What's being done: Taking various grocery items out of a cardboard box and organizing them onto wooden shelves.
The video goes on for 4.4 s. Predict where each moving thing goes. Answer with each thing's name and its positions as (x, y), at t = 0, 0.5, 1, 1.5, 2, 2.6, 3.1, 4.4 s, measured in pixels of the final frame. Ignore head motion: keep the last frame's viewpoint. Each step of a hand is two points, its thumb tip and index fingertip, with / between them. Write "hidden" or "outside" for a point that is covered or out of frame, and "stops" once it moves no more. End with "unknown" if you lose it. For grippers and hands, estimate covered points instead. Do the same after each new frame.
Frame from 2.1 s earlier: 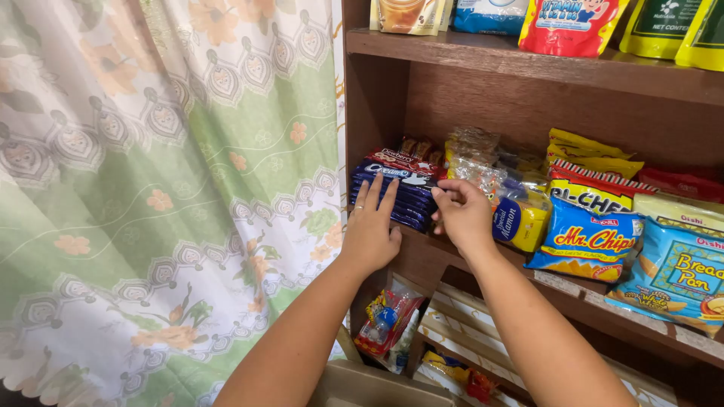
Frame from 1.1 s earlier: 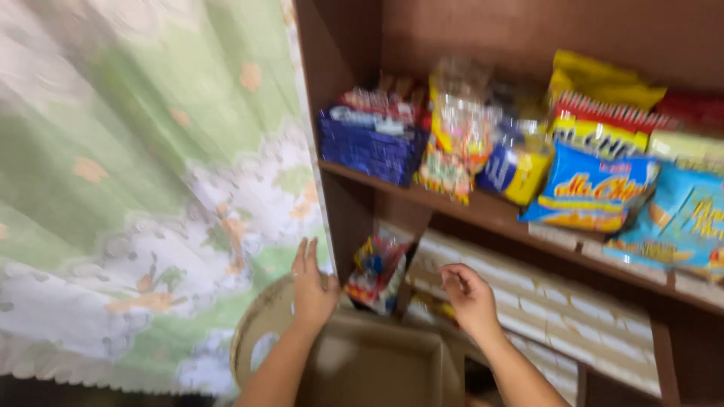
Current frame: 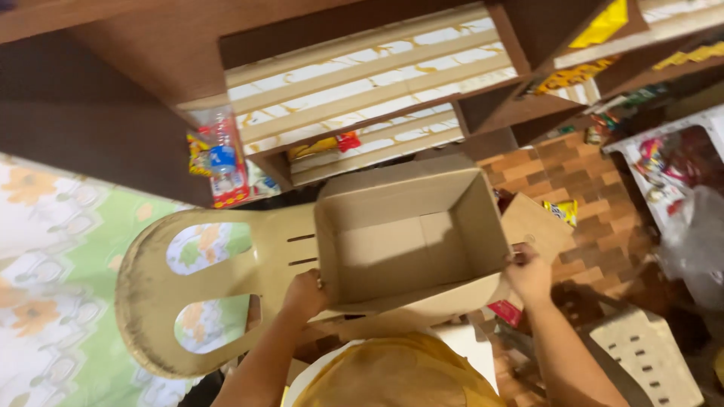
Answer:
empty cardboard box: (409, 246) (460, 228) (394, 235) (394, 235) hidden hidden hidden hidden
cardboard box of groceries: (244, 402) (244, 402) (244, 402) (244, 402) (244, 402) (248, 385) (268, 381) (296, 393)
left hand: (326, 285)/(320, 278) (386, 270)/(381, 256) (307, 310)/(302, 300) (261, 352)/(258, 344) (294, 390)/(290, 395) (315, 400)/outside outside outside
right hand: (507, 258)/(509, 251) (535, 239)/(546, 230) (372, 230)/(364, 228) (252, 294)/(249, 294) (274, 330)/(272, 337) (209, 338)/(201, 333) (235, 340)/(227, 332) (260, 321)/(269, 330)

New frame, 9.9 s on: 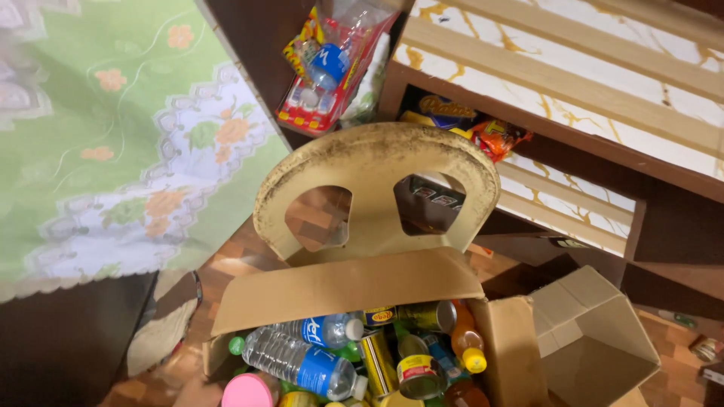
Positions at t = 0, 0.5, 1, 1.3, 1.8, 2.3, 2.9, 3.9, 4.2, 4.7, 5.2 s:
cardboard box of groceries: (362, 345) (410, 353) (484, 389) (509, 399) (507, 384) (502, 397) outside (547, 370) (521, 364) (528, 367) outside
right hand: (500, 249)/(484, 247) (559, 291)/(539, 286) (556, 370)/(611, 351) (563, 370)/(600, 342) (564, 356)/(590, 332) (553, 389)/(551, 369) outside unknown

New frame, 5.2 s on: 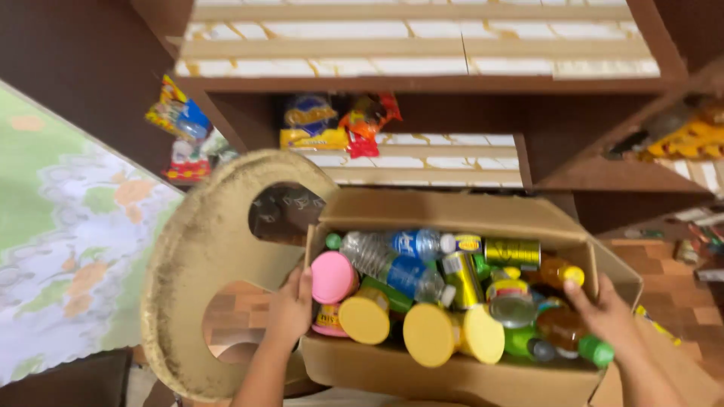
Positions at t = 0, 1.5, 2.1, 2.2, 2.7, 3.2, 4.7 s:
cardboard box of groceries: (452, 300) (423, 270) (426, 270) (430, 272) (431, 283) stops
yellow Star margarine tub: (431, 335) (431, 335) (431, 335) (431, 335) (423, 315) (435, 249) (432, 240)
left hand: (309, 269)/(306, 258) (301, 279)/(300, 285) (299, 276)/(295, 285) (300, 279)/(291, 277) (394, 307)/(401, 288) (409, 276)/(409, 240) (429, 266)/(406, 220)
right hand: (569, 284)/(582, 274) (539, 247)/(550, 229) (547, 228)/(551, 219) (584, 229)/(579, 221) (433, 343)/(423, 310) (434, 267)/(457, 226) (433, 259)/(453, 221)

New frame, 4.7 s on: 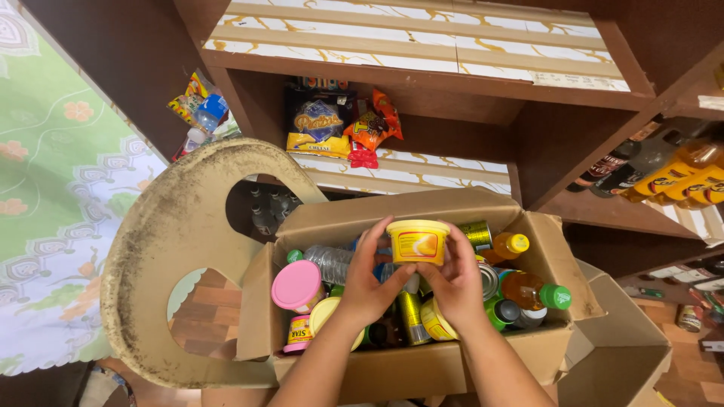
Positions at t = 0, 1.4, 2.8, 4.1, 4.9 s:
yellow Star margarine tub: (417, 243) (411, 240) (510, 186) outside outside
left hand: (413, 269)/(391, 218) (405, 264)/(382, 218) (493, 225)/(513, 176) (597, 12)/outside (569, 13)/outside
right hand: (418, 266)/(439, 224) (417, 267)/(438, 224) (506, 214)/(549, 157) (594, 14)/outside (590, 15)/outside

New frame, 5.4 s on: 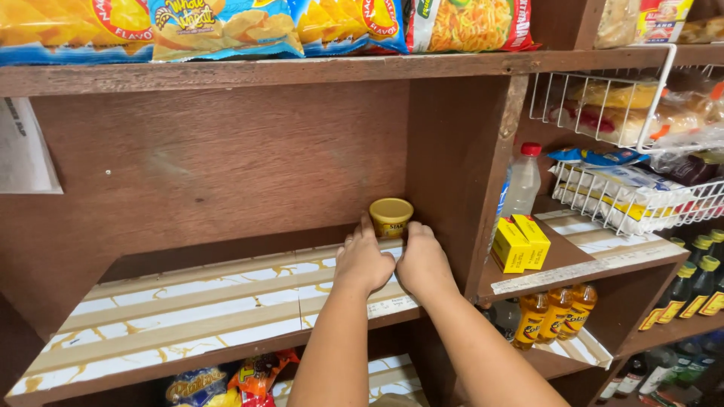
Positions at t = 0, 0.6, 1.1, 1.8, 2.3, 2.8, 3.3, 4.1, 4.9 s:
yellow Star margarine tub: (390, 218) (391, 217) (402, 229) (402, 229) (402, 229) (402, 229) (402, 229) hidden hidden
left hand: (387, 257)/(363, 211) (386, 258)/(375, 213) (384, 257)/(365, 232) (372, 335)/(367, 321) outside outside outside outside outside
right hand: (409, 252)/(412, 227) (401, 253)/(409, 212) (403, 257)/(403, 251) (412, 333)/(412, 303) outside outside outside outside outside

